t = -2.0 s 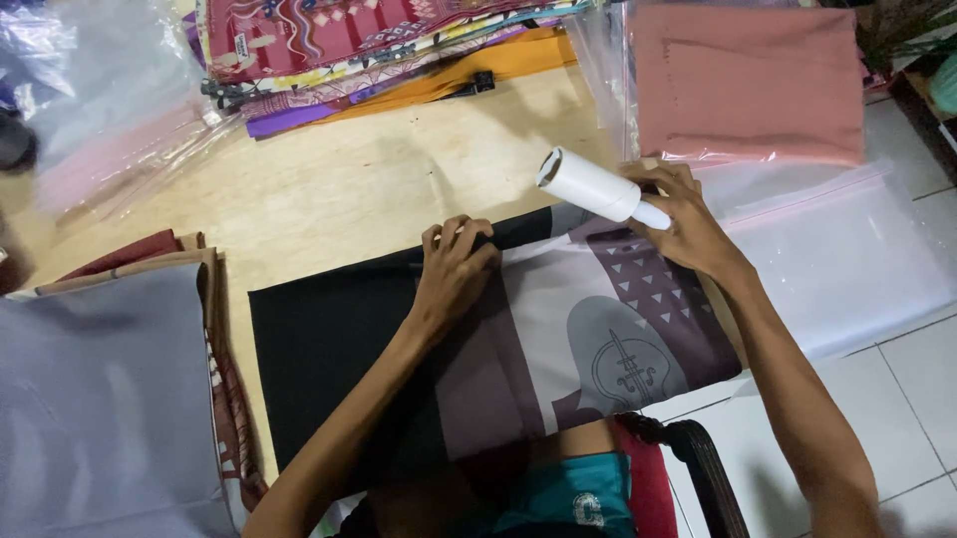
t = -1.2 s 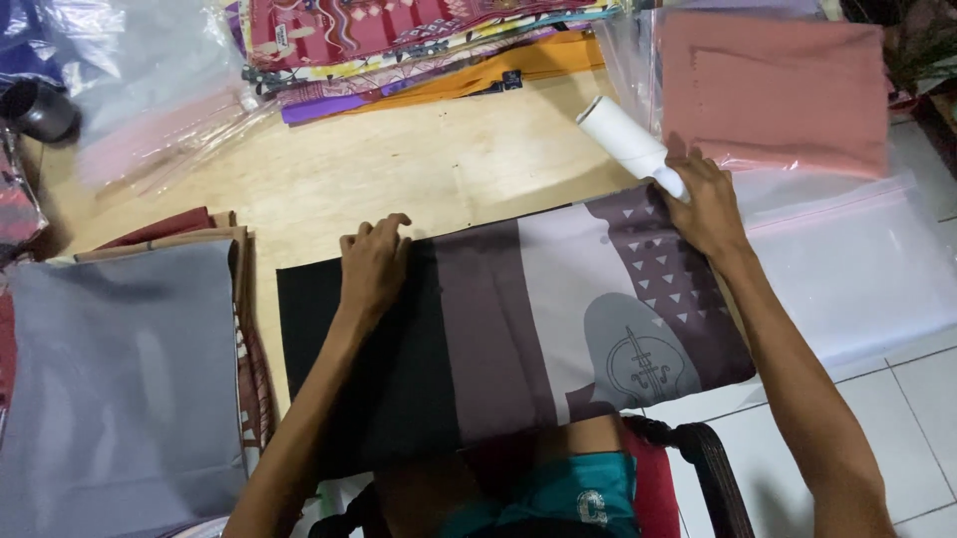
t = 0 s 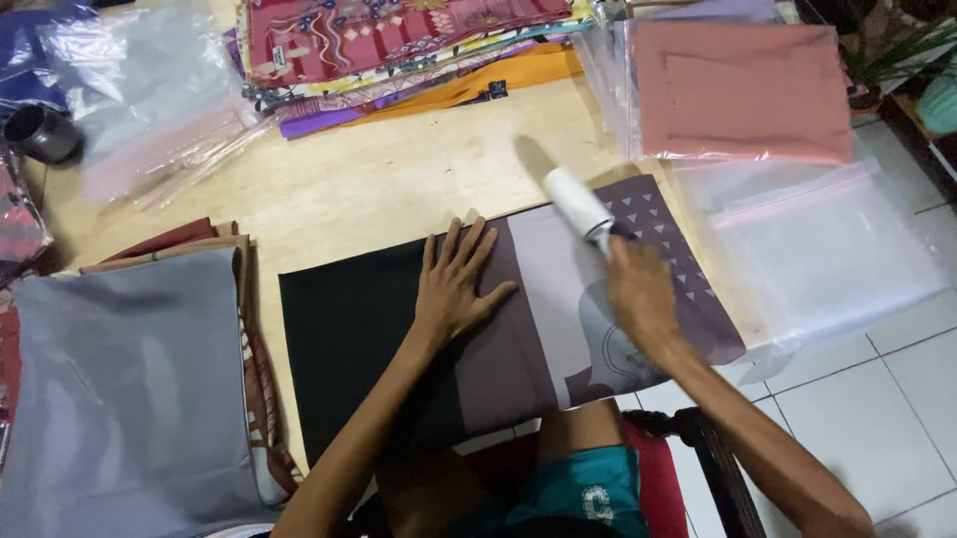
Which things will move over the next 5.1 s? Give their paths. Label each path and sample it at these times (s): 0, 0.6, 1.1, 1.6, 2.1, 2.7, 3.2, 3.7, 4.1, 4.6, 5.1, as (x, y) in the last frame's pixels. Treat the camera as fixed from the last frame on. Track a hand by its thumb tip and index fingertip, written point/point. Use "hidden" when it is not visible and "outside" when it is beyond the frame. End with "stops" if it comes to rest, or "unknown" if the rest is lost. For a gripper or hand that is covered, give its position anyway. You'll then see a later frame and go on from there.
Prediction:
white lint roller: (583, 209) (615, 247) (874, 270) (678, 317) (659, 297) (664, 359) (724, 375) (753, 404) (646, 391) (731, 334) (693, 341)
left hand: (517, 286)/(496, 231) (515, 287)/(493, 230) (518, 285)/(499, 227) (594, 287)/(592, 269) (617, 247)/(617, 245) (631, 187)/(634, 170) (628, 186)/(657, 176) (660, 269)/(660, 217) (604, 328)/(606, 270) (565, 347)/(564, 279) (563, 346)/(563, 280)
right hand: (610, 260)/(609, 258) (652, 311)/(667, 286) (796, 357)/(842, 343) (655, 377)/(695, 366) (652, 352)/(677, 344) (671, 424)/(681, 406) (688, 411)/(705, 417) (701, 381)/(701, 371) (658, 459)/(657, 446) (736, 397)/(737, 387) (705, 407)/(708, 393)

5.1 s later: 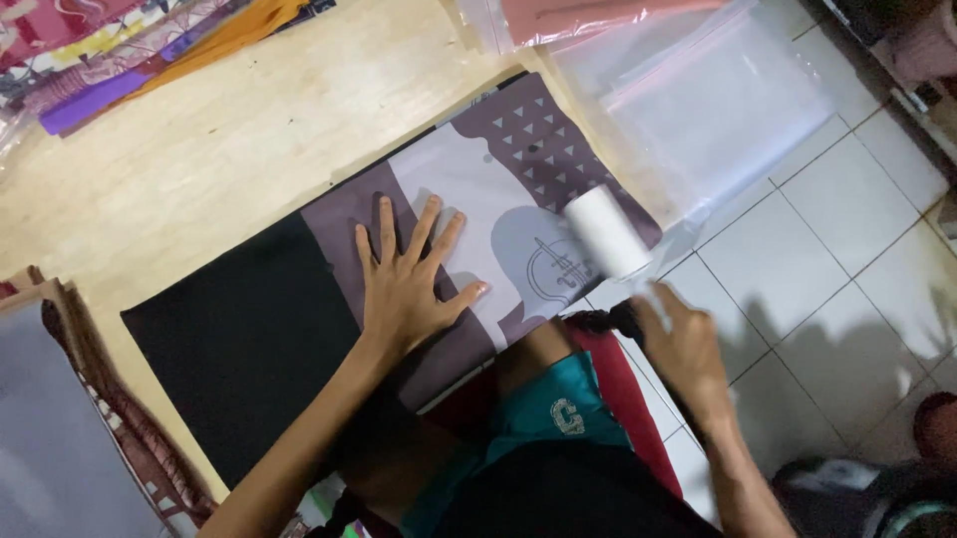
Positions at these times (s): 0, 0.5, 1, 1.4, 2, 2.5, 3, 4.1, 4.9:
white lint roller: (612, 239) (539, 267) (691, 178) (472, 187) (556, 76) (408, 195) (541, 75) (518, 131) (472, 327)
left hand: (481, 288)/(461, 216) (482, 290)/(458, 217) (481, 290)/(456, 216) (486, 293)/(434, 210) (487, 289)/(430, 205) (389, 228)/(356, 177) (390, 227)/(352, 174) (388, 228)/(350, 174) (430, 316)/(409, 265)
right hand: (635, 303)/(636, 287) (579, 322)/(580, 302) (686, 249)/(688, 234) (520, 228)/(520, 204) (580, 153)/(587, 124) (454, 241)/(453, 218) (565, 133)/(576, 118) (560, 174)/(566, 151) (516, 396)/(508, 363)

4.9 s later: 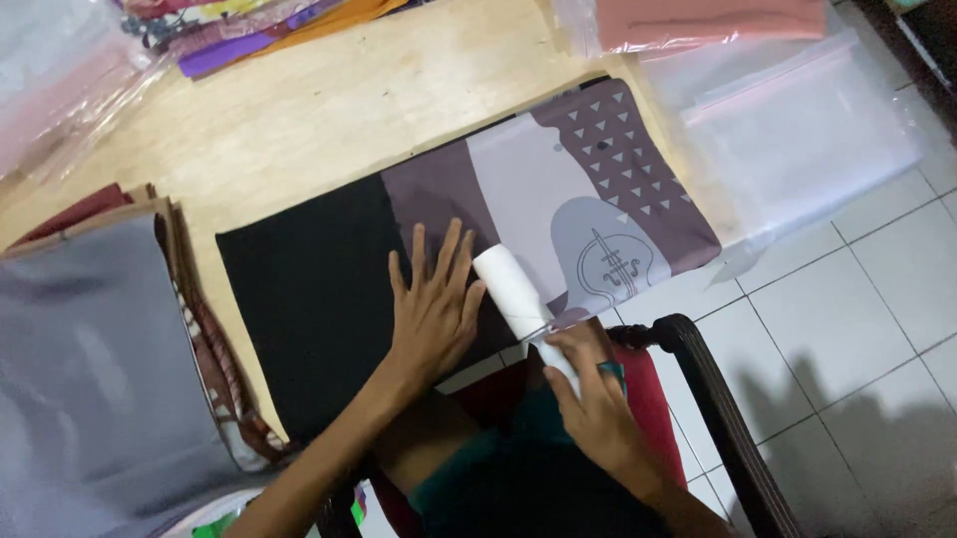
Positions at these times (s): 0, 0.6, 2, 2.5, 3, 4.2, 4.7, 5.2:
white lint roller: (517, 300) (691, 229) (606, 17) (577, 44) (565, 28) (242, 241) (269, 279) (308, 282)
left hand: (481, 281)/(469, 231) (495, 300)/(468, 246) (414, 168)/(411, 157) (389, 170)/(388, 168) (368, 167)/(366, 162) (411, 442)/(371, 391) (368, 416)/(316, 366) (371, 407)/(325, 359)
right hand: (550, 372)/(546, 342) (693, 303)/(700, 278) (626, 81)/(631, 78) (619, 88)/(611, 71) (610, 64)/(597, 16) (288, 232)/(306, 213) (326, 272)/(324, 249) (362, 260)/(355, 241)

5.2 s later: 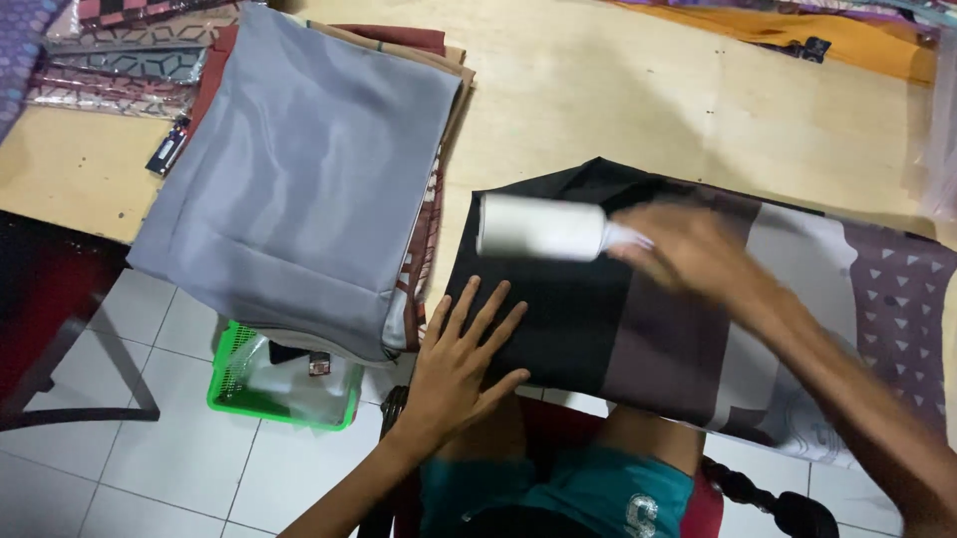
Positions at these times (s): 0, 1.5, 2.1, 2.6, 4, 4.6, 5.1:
white lint roller: (553, 230) (596, 255) (514, 356) (657, 364) outside (890, 372) (621, 375)
left hand: (535, 377)/(528, 306) (485, 323)/(475, 256) (504, 293)/(500, 246) (535, 297)/(520, 253) (546, 308)/(533, 246) (572, 325)/(572, 264) (617, 264)/(630, 212)
right hand: (621, 248)/(622, 228) (611, 374)/(615, 335) (508, 441)/(485, 442) (646, 453)/(622, 442) (938, 459)/(916, 427) (841, 444)/(821, 411) (621, 480)/(647, 440)

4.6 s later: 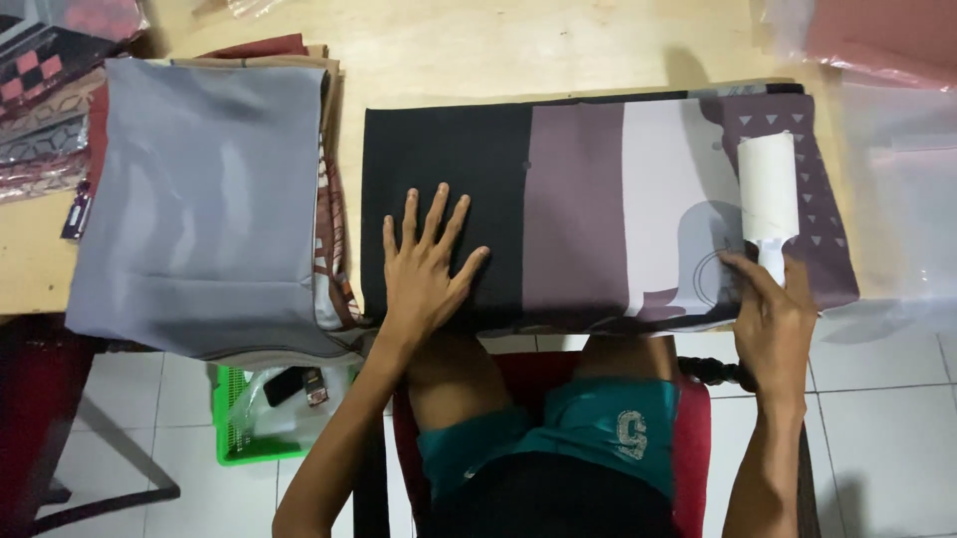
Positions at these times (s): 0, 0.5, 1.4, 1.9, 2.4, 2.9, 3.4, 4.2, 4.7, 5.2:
white lint roller: (769, 199) (542, 282) (556, 289) (604, 182) (587, 132) (785, 94) (692, 219) (647, 140) (711, 105) (657, 156)
left hand: (486, 251)/(467, 195) (510, 184)/(505, 132) (519, 186)/(500, 129) (514, 159)/(494, 110) (499, 149)/(483, 99) (499, 149)/(482, 98) (502, 148)/(479, 97) (503, 147)/(481, 96) (503, 146)/(478, 95) (456, 129)/(434, 97)
right hand: (751, 278)/(725, 255) (567, 373)/(581, 331) (584, 370)/(589, 337) (623, 262)/(631, 238) (605, 196)/(609, 176) (782, 161)/(794, 143) (715, 304)/(735, 275) (646, 224)/(686, 188) (689, 207)/(718, 196) (667, 239)/(688, 227)

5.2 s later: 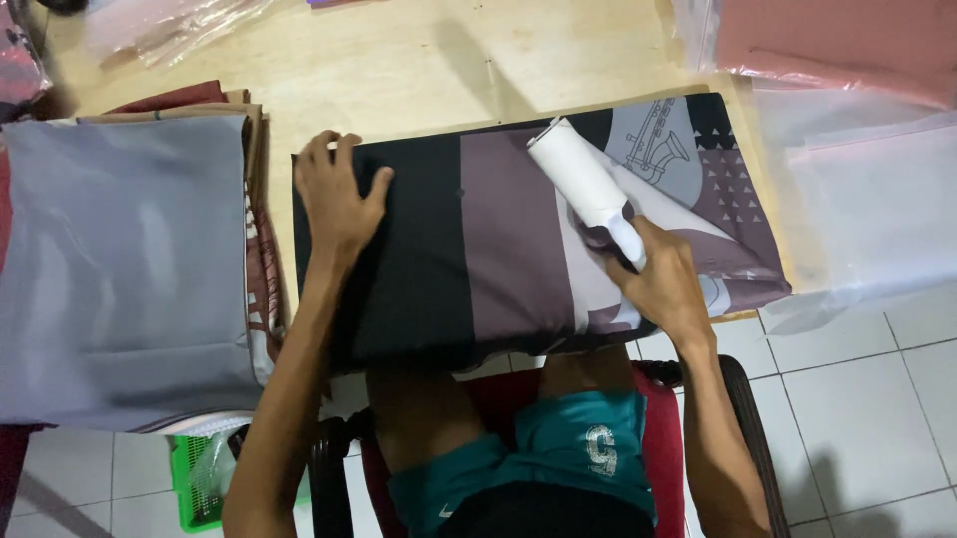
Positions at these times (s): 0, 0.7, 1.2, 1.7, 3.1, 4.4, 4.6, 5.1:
white lint roller: (583, 181) (713, 10) (689, 23) (763, 78) (827, 247) (806, 285) (776, 287) (733, 278)
left hand: (385, 169)/(359, 139) (305, 150)/(305, 149) (305, 150)/(300, 143) (574, 278)/(555, 198) (577, 319)/(562, 210) (575, 335)/(591, 259) (574, 333)/(592, 258) (558, 339)/(591, 258)
right hand: (603, 261)/(620, 247) (735, 91)/(746, 81) (709, 79)/(730, 65) (711, 166)/(724, 160) (762, 295)/(766, 287) (801, 362)/(817, 353) (761, 375)/(784, 366) (732, 357)/(751, 337)

